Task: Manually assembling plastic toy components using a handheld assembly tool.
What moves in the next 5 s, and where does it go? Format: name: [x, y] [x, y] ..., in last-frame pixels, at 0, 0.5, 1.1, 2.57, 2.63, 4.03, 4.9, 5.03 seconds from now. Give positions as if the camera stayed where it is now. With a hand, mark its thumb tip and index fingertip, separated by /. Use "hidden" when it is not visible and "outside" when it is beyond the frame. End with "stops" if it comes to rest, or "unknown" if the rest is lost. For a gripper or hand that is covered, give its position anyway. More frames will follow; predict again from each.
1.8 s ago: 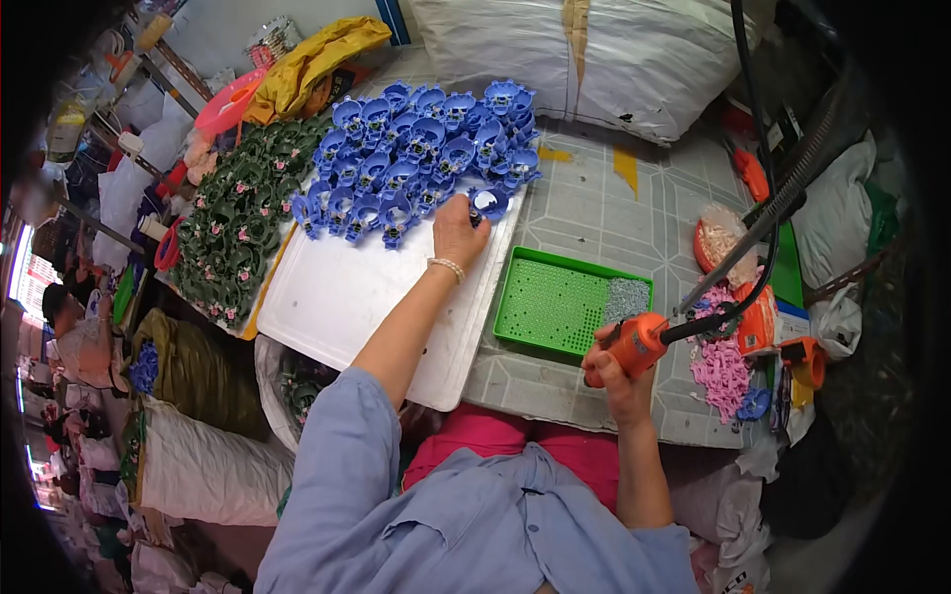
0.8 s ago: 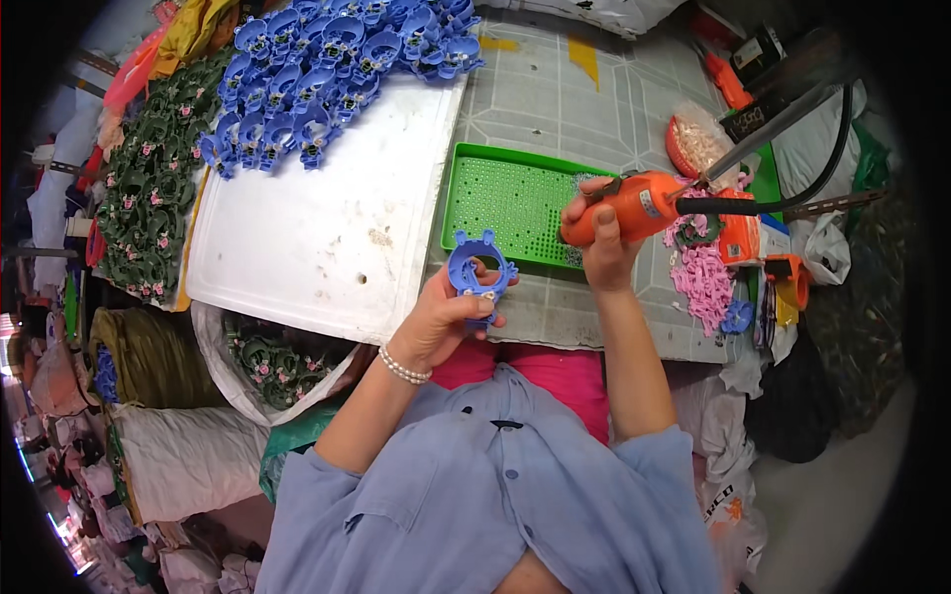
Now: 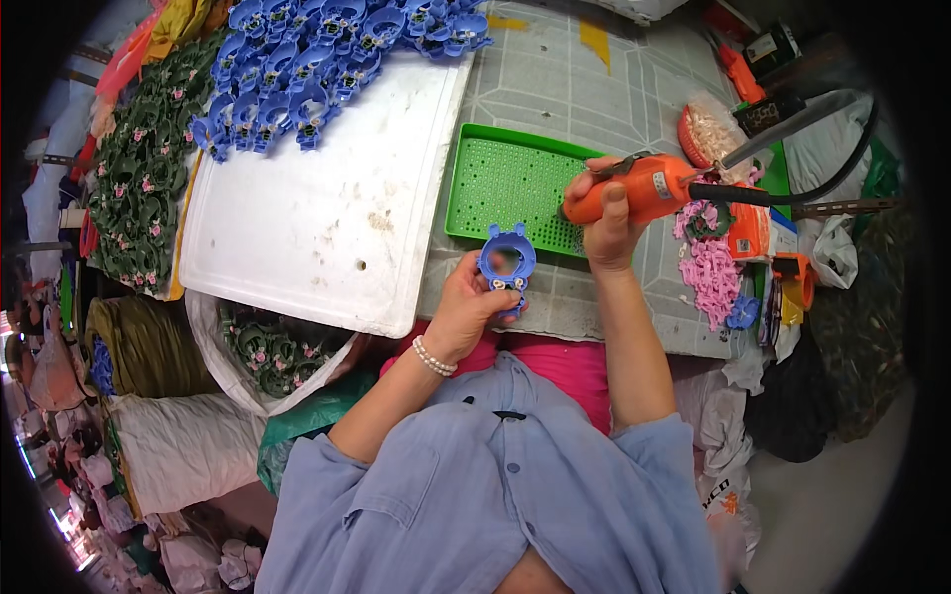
orange electric screwdriver: [630, 192] [660, 280] [632, 295] [630, 199] [630, 195] [626, 316] [648, 232] [661, 238]
blue plastic toy shell: [507, 267] [511, 264] [511, 268] [518, 271] [517, 271] [516, 270] [335, 468] hidden
left hand: [515, 296]/[503, 262] [520, 290]/[505, 258] [523, 293]/[506, 263] [526, 295]/[513, 268] [527, 295]/[513, 269] [532, 293]/[511, 269] [336, 482]/[322, 469] [355, 480]/[348, 468]
right hand: [609, 182]/[599, 165] [677, 302]/[617, 219] [635, 325]/[586, 247] unknown

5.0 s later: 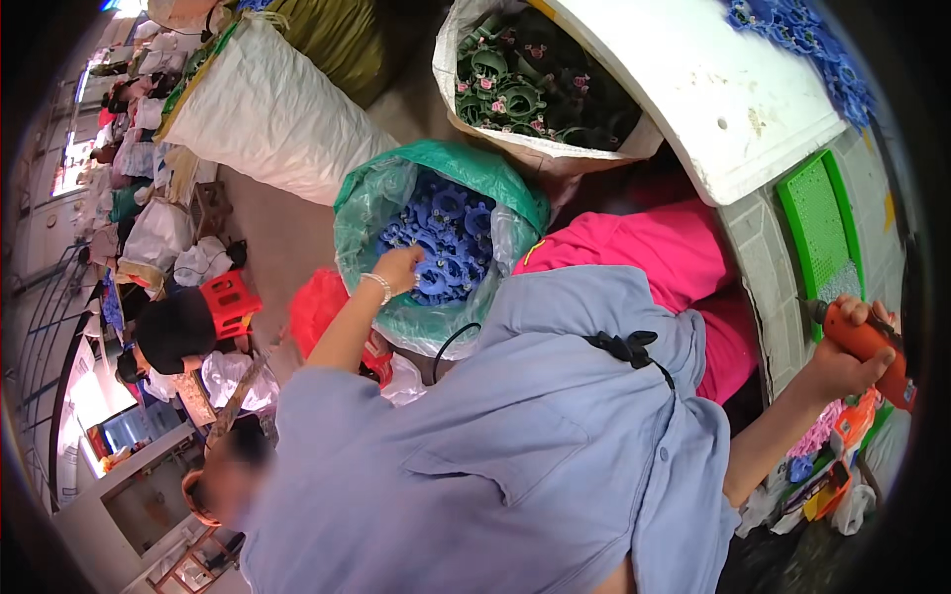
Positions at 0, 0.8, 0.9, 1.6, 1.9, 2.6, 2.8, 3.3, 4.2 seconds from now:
orange electric screwdriver: [871, 353] [875, 311] [878, 307] [876, 323] [872, 307] [866, 316] [864, 311] [874, 328] [875, 319]
left hand: [415, 274]/[420, 259] [450, 259]/[435, 252] [500, 198]/[492, 193] unknown
right hand: [888, 361]/[875, 300] [880, 298]/[871, 274] [881, 295]/[872, 269] [875, 302]/[870, 284] [870, 284]/[865, 269] [856, 287]/[860, 276] [855, 283]/[858, 274] [862, 294]/[871, 289] [876, 294]/[872, 277]

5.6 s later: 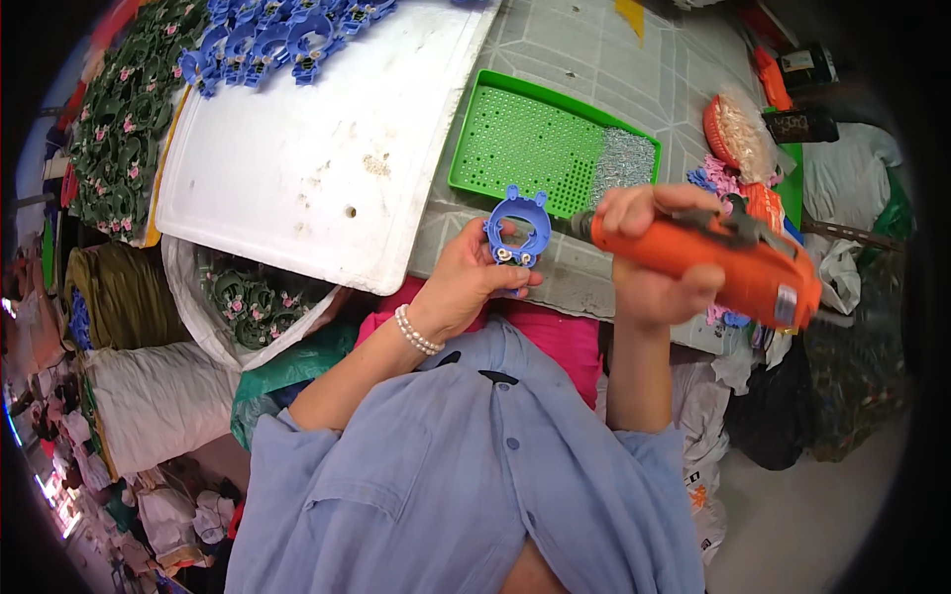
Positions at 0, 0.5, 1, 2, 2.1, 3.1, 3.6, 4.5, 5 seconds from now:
orange electric screwdriver: [698, 261] [661, 300] [653, 306] [666, 153] [665, 153] [689, 180] [666, 152] [665, 150] [681, 167]
blue plastic toy shell: [517, 235] [516, 235] [518, 239] [521, 234] [521, 235] [535, 235] stops
small white plastic piece: [502, 254] [504, 256] [505, 260] hidden hidden hidden hidden hidden [524, 265]
left hand: [525, 273]/[517, 232] [529, 272]/[516, 232] [531, 267]/[513, 240] [529, 257]/[521, 234] [529, 258]/[521, 235] [545, 259]/[536, 237] [545, 265]/[536, 241] [545, 267]/[535, 241] [543, 279]/[532, 239]
right hand: [720, 297]/[667, 187] [672, 344]/[618, 232] [656, 339]/[607, 237] [648, 135]/[634, 117] [648, 135]/[633, 116] [682, 171]/[652, 128] [653, 135]/[637, 116] [650, 133]/[636, 115] [683, 157]/[647, 119]

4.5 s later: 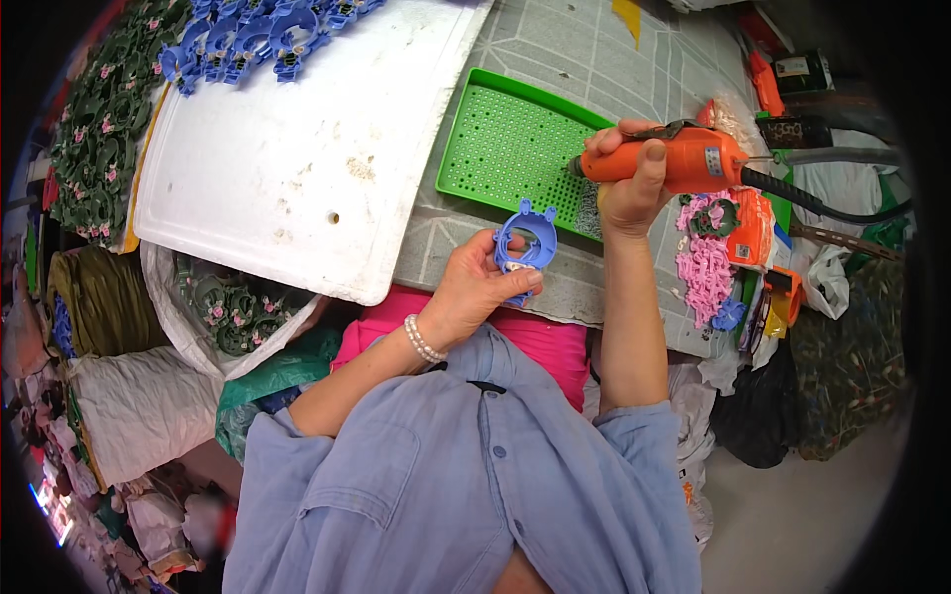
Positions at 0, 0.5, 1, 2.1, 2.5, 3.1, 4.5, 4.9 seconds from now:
orange electric screwdriver: [663, 159] [681, 178] [661, 164] [680, 302] [678, 278] [666, 122] [661, 76] [661, 76]
blue plastic toy shell: [525, 247] [521, 246] hidden [513, 248] [504, 246] [480, 231] [496, 222] [498, 225]
small white plastic piece: hidden [513, 271] hidden [508, 268] [502, 272] hidden [508, 252] [584, 240]
right hand: [649, 141]/[634, 121] [685, 169]/[646, 127] [653, 143]/[638, 123] [714, 358]/[666, 228] [708, 311]/[652, 206] [626, 104]/[637, 88] [522, 255]/[525, 239] [580, 249]/[581, 237]

